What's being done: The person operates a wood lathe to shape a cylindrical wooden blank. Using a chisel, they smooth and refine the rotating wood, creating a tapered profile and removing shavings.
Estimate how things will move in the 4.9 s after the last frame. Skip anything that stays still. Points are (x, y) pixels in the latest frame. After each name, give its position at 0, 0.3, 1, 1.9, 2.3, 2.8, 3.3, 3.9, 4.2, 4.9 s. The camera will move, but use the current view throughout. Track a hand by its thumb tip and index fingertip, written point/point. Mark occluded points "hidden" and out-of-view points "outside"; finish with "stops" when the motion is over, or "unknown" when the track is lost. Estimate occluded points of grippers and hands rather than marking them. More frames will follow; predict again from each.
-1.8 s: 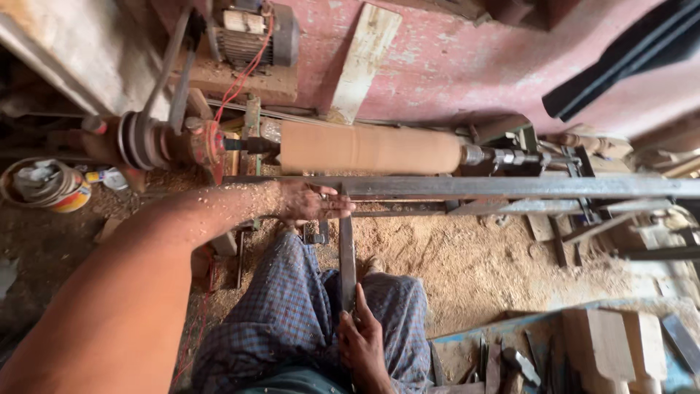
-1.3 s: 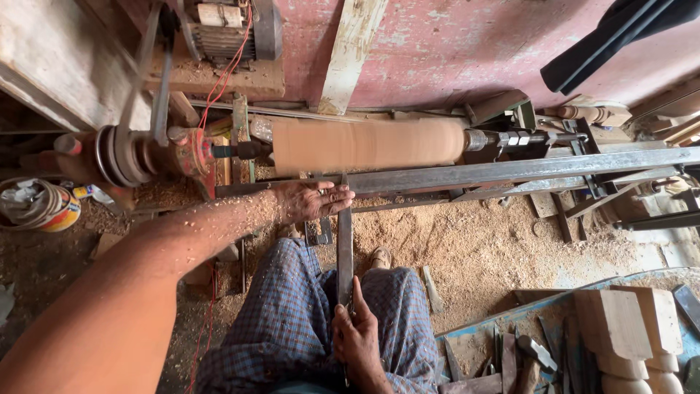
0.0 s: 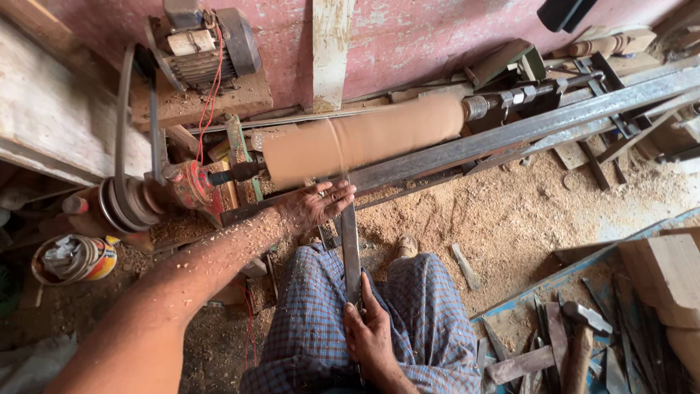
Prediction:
long flat metal chisel: (351, 252) (355, 252) (362, 252) (354, 246) (377, 235) (385, 238) (374, 243) (389, 228) (381, 236) (408, 230)
left hand: (323, 209)/(350, 198) (328, 209)/(352, 198) (326, 203)/(355, 194) (333, 202)/(355, 191) (349, 189)/(368, 183) (341, 204)/(363, 196) (347, 209)/(368, 203) (342, 201)/(365, 193) (350, 205)/(374, 191) (371, 193)/(387, 177)
right hand: (348, 309)/(364, 277) (352, 311)/(367, 278) (363, 309)/(376, 276) (354, 302)/(370, 270) (381, 292)/(391, 260) (412, 289)/(409, 256) (384, 304)/(395, 273) (416, 284)/(416, 255) (389, 296)/(399, 268) (429, 286)/(431, 258)

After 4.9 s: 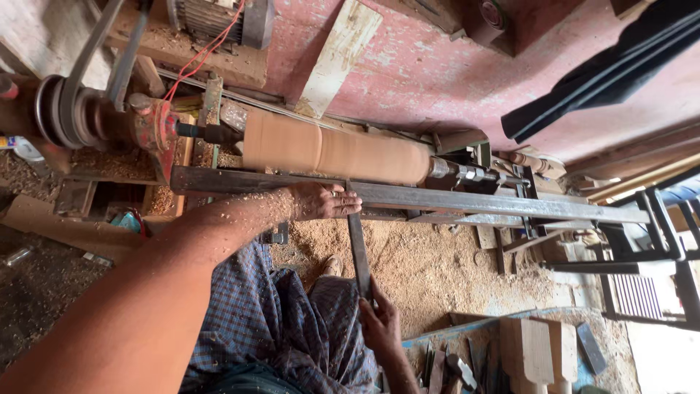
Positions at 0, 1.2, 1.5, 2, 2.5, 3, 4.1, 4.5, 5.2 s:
long flat metal chisel: (359, 250) (365, 238) (379, 234) (356, 243) (353, 238) (374, 238) (376, 236) (339, 232) (361, 237)
left hand: (337, 204)/(357, 196) (344, 195)/(364, 192) (349, 195)/(366, 192) (348, 195)/(366, 190) (345, 194)/(363, 192) (345, 197)/(360, 194) (344, 194)/(362, 185) (340, 193)/(355, 178) (331, 200)/(353, 197)
right hand: (362, 305)/(370, 281) (370, 296)/(377, 272) (399, 280)/(398, 258) (350, 291)/(360, 269) (343, 288)/(356, 266) (392, 286)/(393, 264) (392, 280)/(393, 257) (327, 282)/(344, 261) (376, 288)/(378, 263)

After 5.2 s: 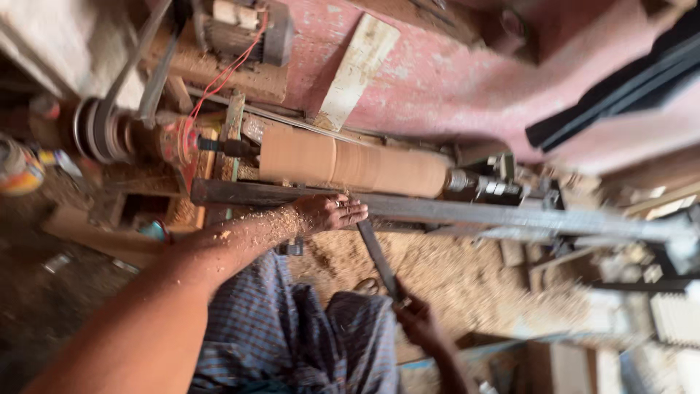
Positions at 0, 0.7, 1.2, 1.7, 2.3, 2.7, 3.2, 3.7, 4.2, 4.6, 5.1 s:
long flat metal chisel: (376, 254) (353, 258) (372, 254) (345, 255) (373, 254) (350, 254) (375, 252) (377, 249) (373, 252) (392, 252) (379, 253)
left hand: (345, 217)/(366, 213) (329, 214)/(360, 209) (322, 206)/(353, 208) (331, 212)/(357, 207) (340, 217)/(363, 213) (341, 209)/(357, 201) (345, 215)/(368, 206) (345, 206)/(372, 205) (362, 207)/(386, 205) (351, 204)/(376, 206) (359, 207)/(381, 204)
right hand: (394, 308)/(396, 281) (340, 311)/(361, 286) (387, 302)/(391, 272) (333, 303)/(355, 280) (388, 307)/(391, 279) (339, 312)/(356, 286) (386, 307)/(391, 278) (386, 307)/(392, 280) (363, 306)/(377, 281) (407, 303)/(408, 275) (380, 310)/(390, 285)

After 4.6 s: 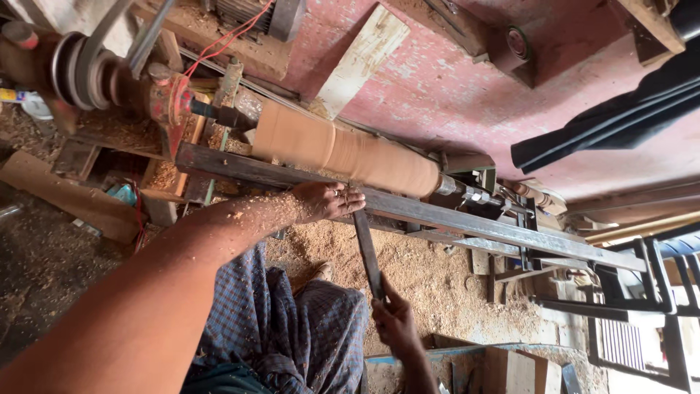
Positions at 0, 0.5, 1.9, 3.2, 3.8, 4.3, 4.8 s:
long flat metal chisel: (367, 250) (355, 249) (375, 254) (382, 257) (355, 256) (382, 256) (358, 250)
left hand: (334, 196)/(358, 202) (342, 200)/(364, 201) (348, 207)/(371, 210) (357, 207)/(377, 210) (367, 208)/(385, 212) (367, 212)/(387, 210) (362, 210)/(386, 208)
right hand: (375, 302)/(380, 274) (348, 306)/(360, 282) (378, 308)/(384, 283) (390, 309)/(395, 283) (329, 302)/(352, 283) (385, 313)/(394, 288) (333, 300)/(355, 281)

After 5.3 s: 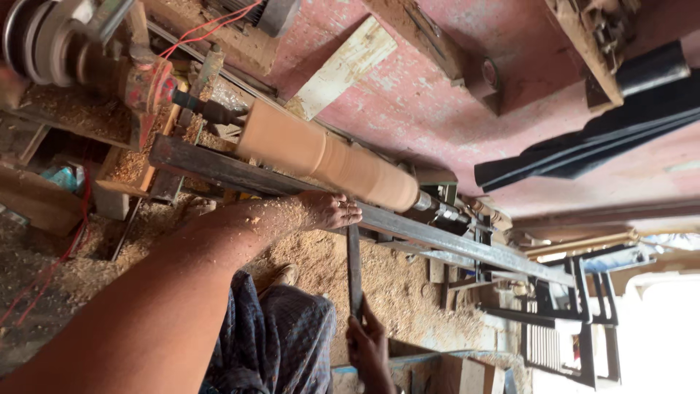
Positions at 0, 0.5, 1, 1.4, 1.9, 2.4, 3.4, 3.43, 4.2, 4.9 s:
long flat metal chisel: (354, 265) (350, 263) (348, 262) (358, 267) (323, 255) (337, 260) (320, 267) (321, 269) (339, 269) (326, 265)
left hand: (342, 215)/(363, 216) (343, 217)/(361, 217) (336, 218)/(356, 218) (338, 217)/(356, 216) (329, 214)/(348, 217) (331, 213)/(351, 217) (315, 224)/(337, 229) (317, 223)/(339, 227) (321, 219)/(338, 222) (320, 220)/(339, 221)
right hand: (351, 320)/(361, 296) (338, 317)/(349, 296) (334, 312)/(344, 292) (363, 316)/(367, 290) (293, 312)/(313, 293) (325, 325)/(338, 304) (303, 325)/(325, 305) (305, 324)/(326, 305) (342, 319)/(349, 298) (315, 324)/(327, 302)

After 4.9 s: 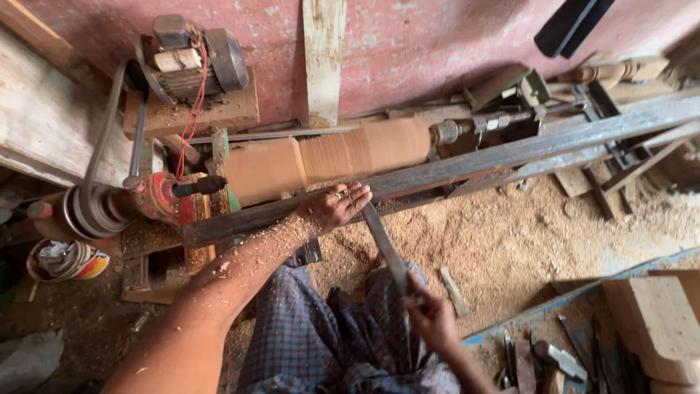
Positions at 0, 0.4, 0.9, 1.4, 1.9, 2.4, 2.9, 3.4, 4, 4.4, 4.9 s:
long flat metal chisel: (384, 243) (392, 247) (402, 243) (423, 237) (396, 245) (413, 249) (422, 241) (400, 240) (432, 235) (410, 239) (417, 236)
left hand: (354, 205)/(370, 196) (359, 210)/(374, 201) (370, 196)/(393, 190) (373, 197)/(391, 189) (369, 199)/(393, 189) (369, 198)/(397, 195) (379, 202)/(404, 194) (380, 195)/(405, 190) (390, 196)/(409, 184) (387, 190)/(406, 183) (376, 169)/(402, 172)
right hand: (404, 304)/(410, 276) (420, 308)/(425, 279) (414, 303)/(423, 279) (453, 285)/(448, 259) (401, 310)/(413, 287) (428, 308)/(436, 281) (443, 299)/(446, 272) (396, 304)/(410, 278) (460, 290)/(460, 263) (415, 300)/(424, 273) (432, 298)/(440, 272)

